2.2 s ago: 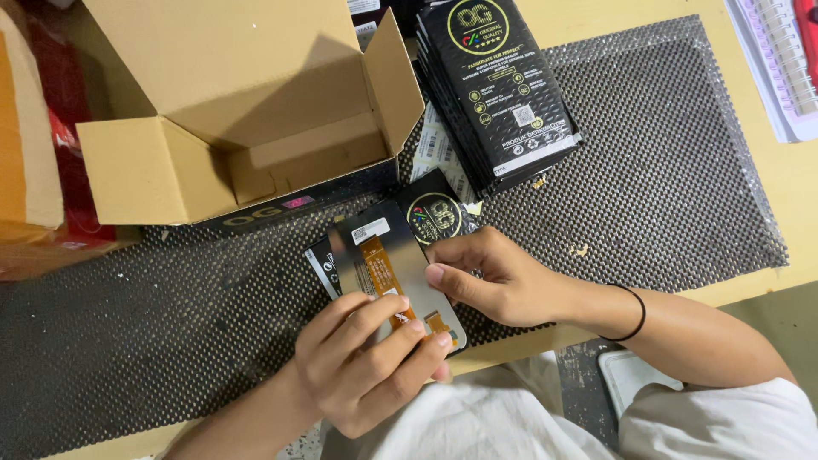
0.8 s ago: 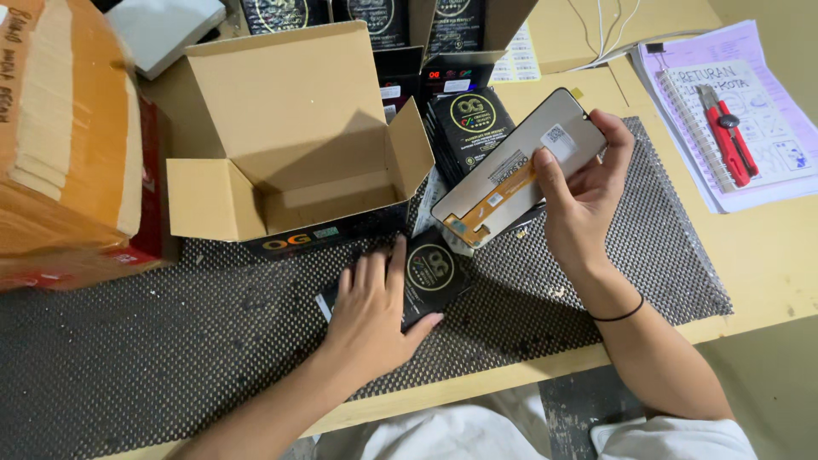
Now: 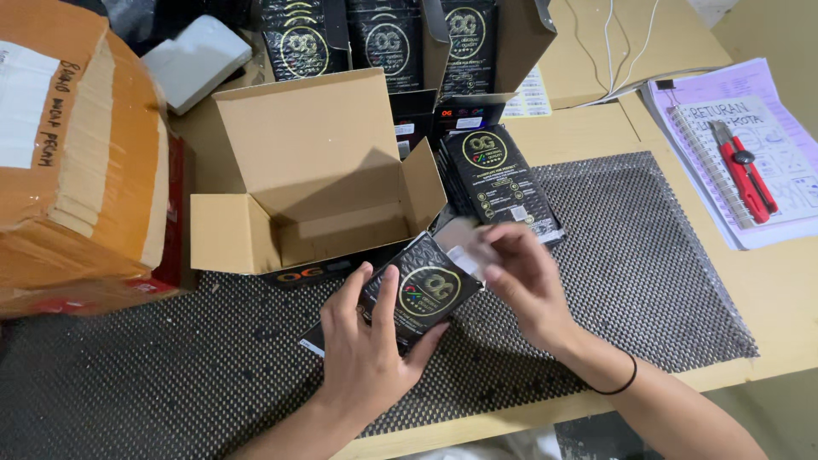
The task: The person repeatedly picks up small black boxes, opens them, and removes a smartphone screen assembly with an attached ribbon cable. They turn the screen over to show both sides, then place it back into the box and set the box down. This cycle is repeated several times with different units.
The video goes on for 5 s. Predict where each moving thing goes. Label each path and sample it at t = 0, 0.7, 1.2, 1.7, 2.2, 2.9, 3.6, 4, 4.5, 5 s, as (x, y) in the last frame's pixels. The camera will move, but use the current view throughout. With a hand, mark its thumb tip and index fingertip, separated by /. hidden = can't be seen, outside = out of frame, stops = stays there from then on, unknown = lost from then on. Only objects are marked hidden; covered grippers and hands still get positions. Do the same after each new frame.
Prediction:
black OG bubble sleeve: (403, 296) (250, 217) (198, 221) (244, 222) stops
black OG bubble sleeve: (504, 183) (504, 183) (504, 183) (526, 176) (429, 344) (405, 315) (390, 316) (368, 308) stops
phone screen with orange ribbon cable: hidden hidden hidden hidden hidden hidden (538, 259) (432, 288) (465, 242) (440, 243)
left hand: (443, 325)/(390, 272) (234, 245)/(183, 210) (189, 229)/(110, 233) (237, 251)/(149, 248) (452, 366)/(387, 279) (393, 309)/(413, 280) (441, 375)/(427, 287) (405, 328)/(405, 324) (436, 360)/(443, 349) (411, 346)/(417, 372)
right hand: (488, 272)/(486, 242) (533, 240)/(516, 220) (546, 172)/(544, 156) (558, 168)/(548, 168) (422, 382)/(415, 336) (460, 336)/(463, 341) (597, 202)/(576, 234) (446, 329)/(442, 315) (473, 303)/(460, 299) (458, 294)/(438, 273)

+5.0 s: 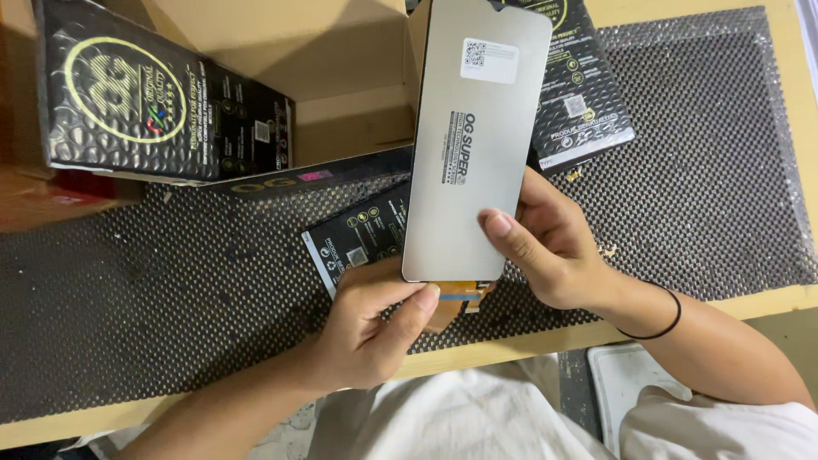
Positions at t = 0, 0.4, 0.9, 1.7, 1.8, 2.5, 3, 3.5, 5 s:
phone screen with orange ribbon cable: (473, 141) (478, 147) (476, 151) (468, 144) (466, 146) (658, 7) (591, 56) (554, 113) (551, 122)
left hand: (428, 291)/(433, 316) (439, 288)/(460, 301) (453, 292)/(452, 296) (458, 288)/(465, 270) (461, 292)/(467, 267) (457, 285)/(481, 265) (468, 342)/(480, 313) (477, 368)/(477, 359) (463, 366)/(478, 359)
right hand: (493, 216)/(463, 183) (489, 223)/(471, 197) (481, 232)/(471, 211) (470, 230)/(460, 211) (469, 233)/(468, 224) (619, 102)/(611, 63) (592, 113)/(581, 95) (586, 119)/(593, 124) (582, 133)/(590, 126)

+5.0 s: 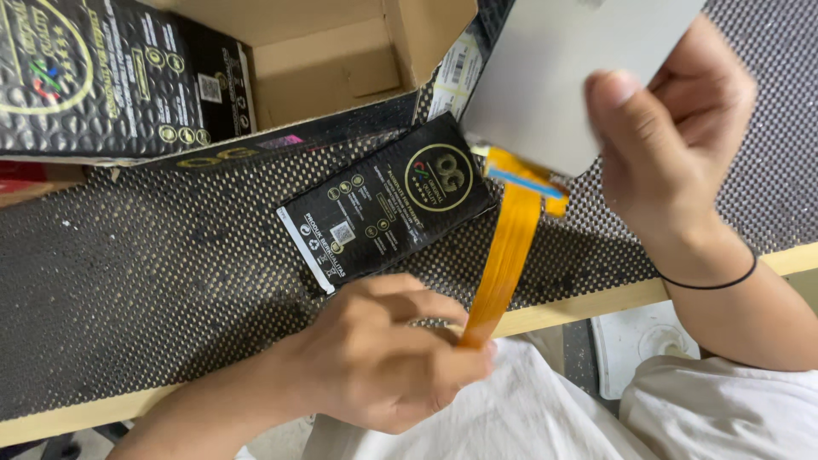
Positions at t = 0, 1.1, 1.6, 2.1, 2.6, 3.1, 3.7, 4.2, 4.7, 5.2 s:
phone screen with orange ribbon cable: (575, 64) (458, 145) (410, 255) (412, 277) (293, 241) (383, 112) (483, 145) (406, 73) (475, 119) (444, 93)
clear printed protective film: hidden hidden hidden hidden (293, 241) (383, 112) (465, 156) (488, 215) (568, 219) (537, 215)
left hand: (466, 371)/(484, 363) (416, 268)/(473, 311) (448, 400)/(459, 393) (474, 367)/(472, 374) (101, 275)/(131, 235) (287, 189)/(256, 131) (455, 253)/(416, 180) (387, 241)/(346, 162) (411, 299)/(386, 179) (350, 280)/(331, 143)
right hand: (615, 77)/(621, 67) (513, 285)/(515, 275) (469, 314)/(478, 305) (457, 288)/(493, 305) (463, 288)/(443, 178) (561, 121)/(531, 91) (513, 142)/(515, 152) (675, 191)/(673, 187) (719, 69)/(741, 78) (714, 120)/(720, 119)

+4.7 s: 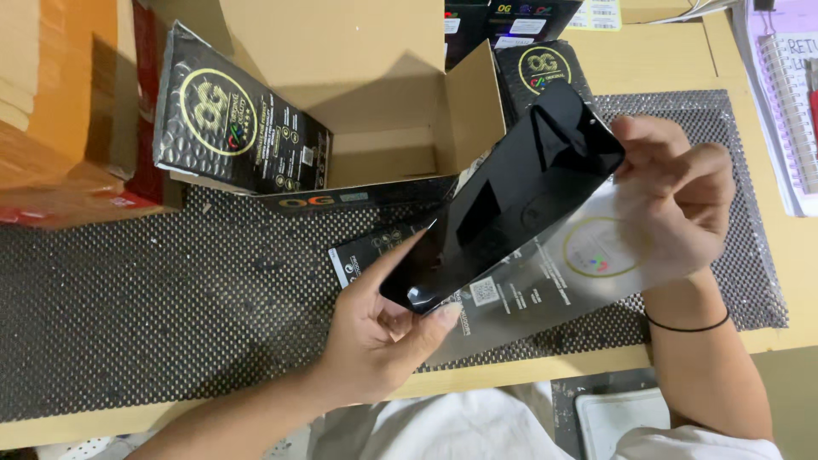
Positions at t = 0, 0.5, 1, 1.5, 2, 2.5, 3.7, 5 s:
phone screen with orange ribbon cable: (502, 198) (488, 179) (476, 189) (417, 234) (413, 217) (467, 243) (458, 257) (477, 206)
clear printed protective film: (562, 268) (543, 260) (497, 297) (402, 334) (387, 328) (477, 246) (467, 264) (477, 206)
left hand: (448, 317)/(437, 231) (417, 287)/(410, 200) (407, 295)/(393, 191) (334, 302)/(338, 202) (328, 297)/(328, 190) (412, 297)/(432, 212) (381, 234)/(418, 221) (388, 225)/(424, 198)
right hand: (650, 186)/(663, 192) (648, 213)/(653, 214) (640, 268)/(624, 259) (550, 326)/(547, 336) (549, 321)/(531, 321) (602, 239)/(597, 242) (605, 237)/(596, 239) (527, 228)/(515, 215)

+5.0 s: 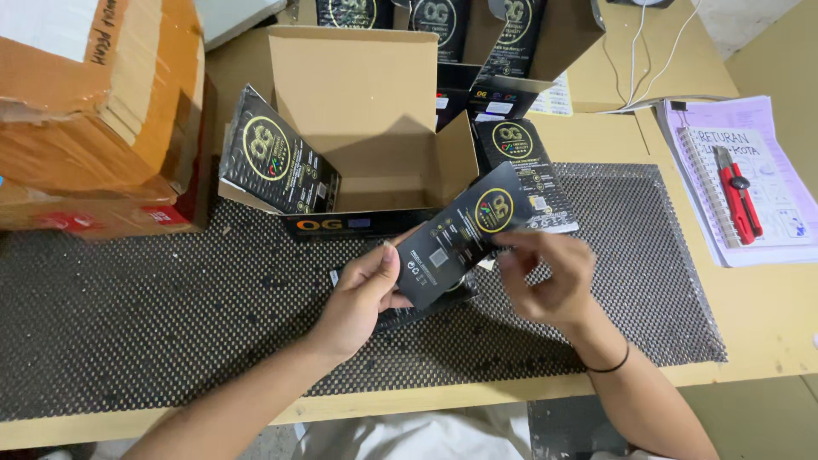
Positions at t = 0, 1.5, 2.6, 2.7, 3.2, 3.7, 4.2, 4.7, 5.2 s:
black OG bubble sleeve: (415, 307) (415, 307) (418, 280) (416, 275) (407, 268) (401, 288) (237, 124) (270, 145) (291, 159)
phone screen with orange ribbon cable: (463, 234) (489, 243) (559, 202) (550, 210) hidden hidden hidden hidden hidden
clear printed protective film: (463, 234) (489, 243) (559, 202) (550, 210) hidden hidden hidden hidden hidden
left hand: (392, 244)/(420, 228) (420, 280)/(436, 253) (459, 316)/(430, 234) (458, 312)/(424, 230) (450, 292)/(418, 225) (393, 261)/(394, 232) (227, 191)/(165, 199) (267, 173)/(236, 173) (274, 190)/(224, 172)
right hand: (503, 255)/(492, 244) (537, 223)/(511, 213) (613, 196)/(654, 169) (598, 205)/(637, 176) (466, 284)/(458, 243) (477, 271)/(473, 218) (455, 279)/(446, 242) (448, 286)/(435, 256) (446, 282)/(428, 251)

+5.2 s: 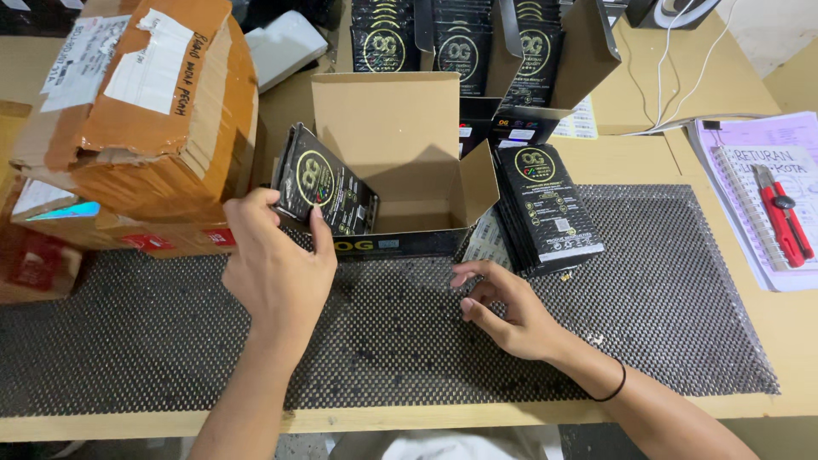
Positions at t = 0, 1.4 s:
left hand: (312, 214)/(272, 199) (474, 410)/(509, 347)
right hand: (468, 299)/(451, 269) (455, 367)/(417, 332)

